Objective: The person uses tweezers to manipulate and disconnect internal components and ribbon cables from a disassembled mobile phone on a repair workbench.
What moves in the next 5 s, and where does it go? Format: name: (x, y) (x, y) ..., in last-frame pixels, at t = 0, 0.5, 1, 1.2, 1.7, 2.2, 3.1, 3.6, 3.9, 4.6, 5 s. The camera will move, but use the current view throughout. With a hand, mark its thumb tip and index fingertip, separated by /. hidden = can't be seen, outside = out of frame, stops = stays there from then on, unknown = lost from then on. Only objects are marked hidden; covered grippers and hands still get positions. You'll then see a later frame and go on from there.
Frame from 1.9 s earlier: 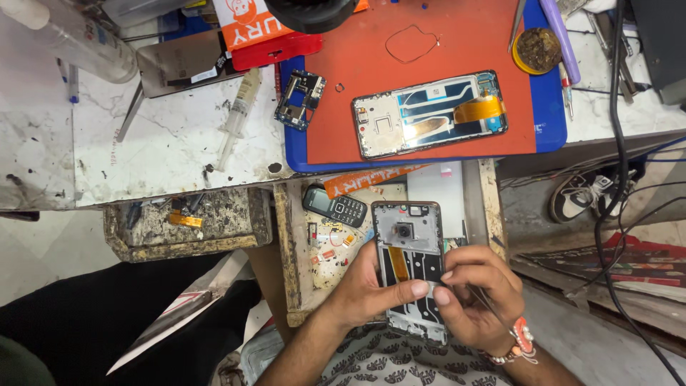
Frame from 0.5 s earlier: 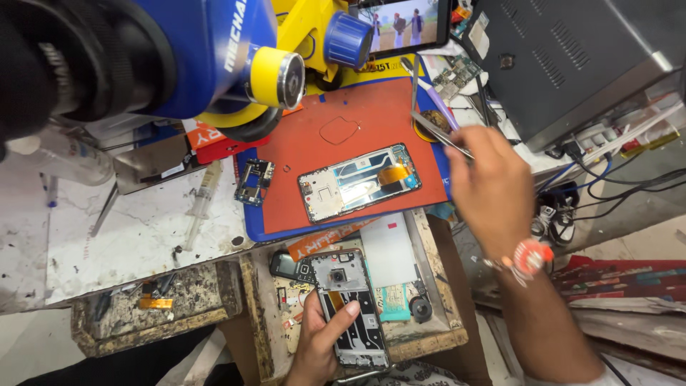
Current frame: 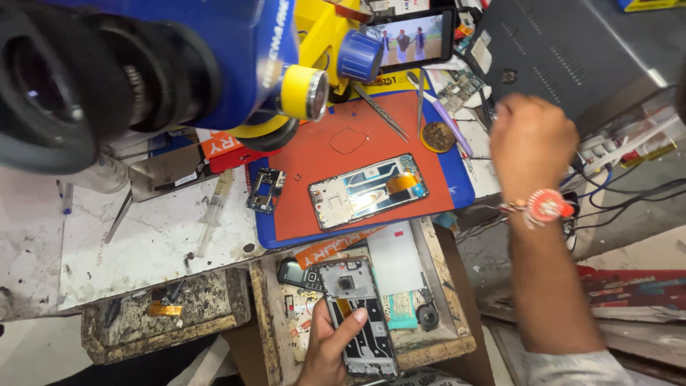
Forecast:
opened phone housing with camera module: (359, 317) (354, 316) (355, 315) (356, 315) (370, 287) (376, 297) (376, 295) (375, 293) (381, 287) stops
blue-handled pry tool: hidden hidden (486, 113) (483, 141) (473, 227) (468, 302) (415, 294) (408, 309) (497, 304) (434, 346) (430, 346)
left hand: (362, 313)/(360, 291) (357, 312)/(358, 289) (358, 310)/(358, 291) (359, 309)/(360, 290) (374, 282)/(372, 264) (378, 287)/(371, 261) (372, 289)/(382, 263) (389, 296)/(392, 283) (386, 296)/(403, 298) (392, 314)/(398, 311) (393, 314)/(396, 315)
right hand: (503, 108)/(506, 110) (500, 117)/(501, 125) (505, 130)/(509, 131) (526, 167)/(539, 164) (483, 277)/(472, 262) (417, 278)/(430, 274) (424, 339)/(403, 304) (428, 345)/(416, 336) (431, 292)/(434, 286) (397, 295)/(411, 294) (390, 296)/(407, 299)

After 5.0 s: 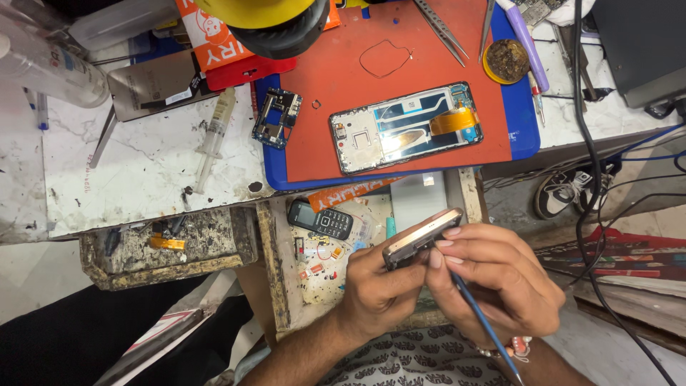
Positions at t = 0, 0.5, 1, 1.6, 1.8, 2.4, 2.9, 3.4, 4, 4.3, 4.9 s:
blue-handled pry tool: (479, 314) (496, 316) (503, 310) (500, 306) (494, 309) (502, 287) (516, 286) (521, 299) (514, 302) (501, 305) (505, 296)
left hand: (427, 267)/(431, 268) (431, 260)/(445, 258) (425, 263)/(425, 269) (416, 265)/(428, 262) (418, 262)/(430, 258) (415, 263)/(427, 262) (428, 262)/(438, 267) (431, 264)/(445, 273) (432, 258)/(448, 256) (427, 258)/(439, 254) (418, 263)/(428, 266)
right hand: (433, 251)/(455, 256) (430, 246)/(456, 250) (432, 248)/(467, 236) (427, 243)/(462, 238) (422, 242)/(458, 242) (427, 233)/(451, 233) (443, 230)/(467, 231) (441, 240)/(499, 246) (438, 238)/(496, 254) (431, 242)/(484, 271) (432, 235)/(486, 251)

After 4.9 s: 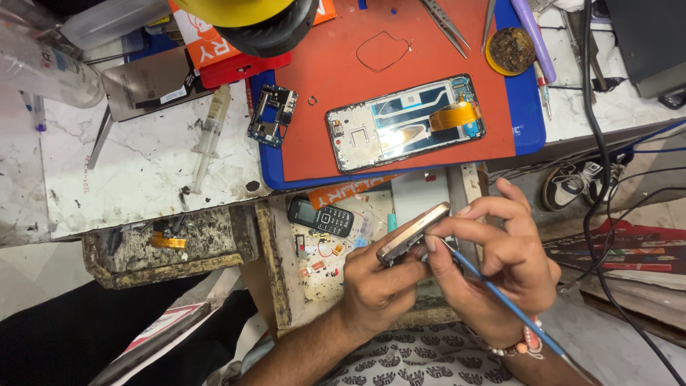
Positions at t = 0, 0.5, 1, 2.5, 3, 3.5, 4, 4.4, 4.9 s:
opened phone housing with camera module: (414, 237) (416, 234) (430, 246) (420, 249) stops
blue-handled pry tool: (504, 300) (509, 272) (524, 224) (528, 217) (521, 225) (524, 219) (519, 209) (518, 220) (516, 207)
left hand: (417, 264)/(427, 268) (426, 253)/(436, 262) (425, 248)/(418, 233) (416, 227)/(419, 208) (415, 226)/(418, 210) stops
right hand: (430, 236)/(484, 254) (437, 235)/(446, 222) (441, 225)/(449, 214) (449, 226)/(447, 215) (443, 225)/(444, 213) (442, 227)/(445, 216) (435, 218)/(439, 207) (437, 221)/(439, 211) (438, 222)/(440, 214)

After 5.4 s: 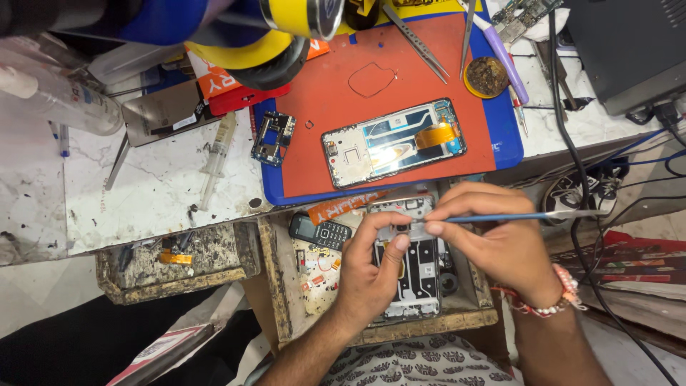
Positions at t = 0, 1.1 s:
blue-handled pry tool: (504, 217) (532, 91)
right hand: (436, 222)/(437, 218) (420, 240)/(421, 213)

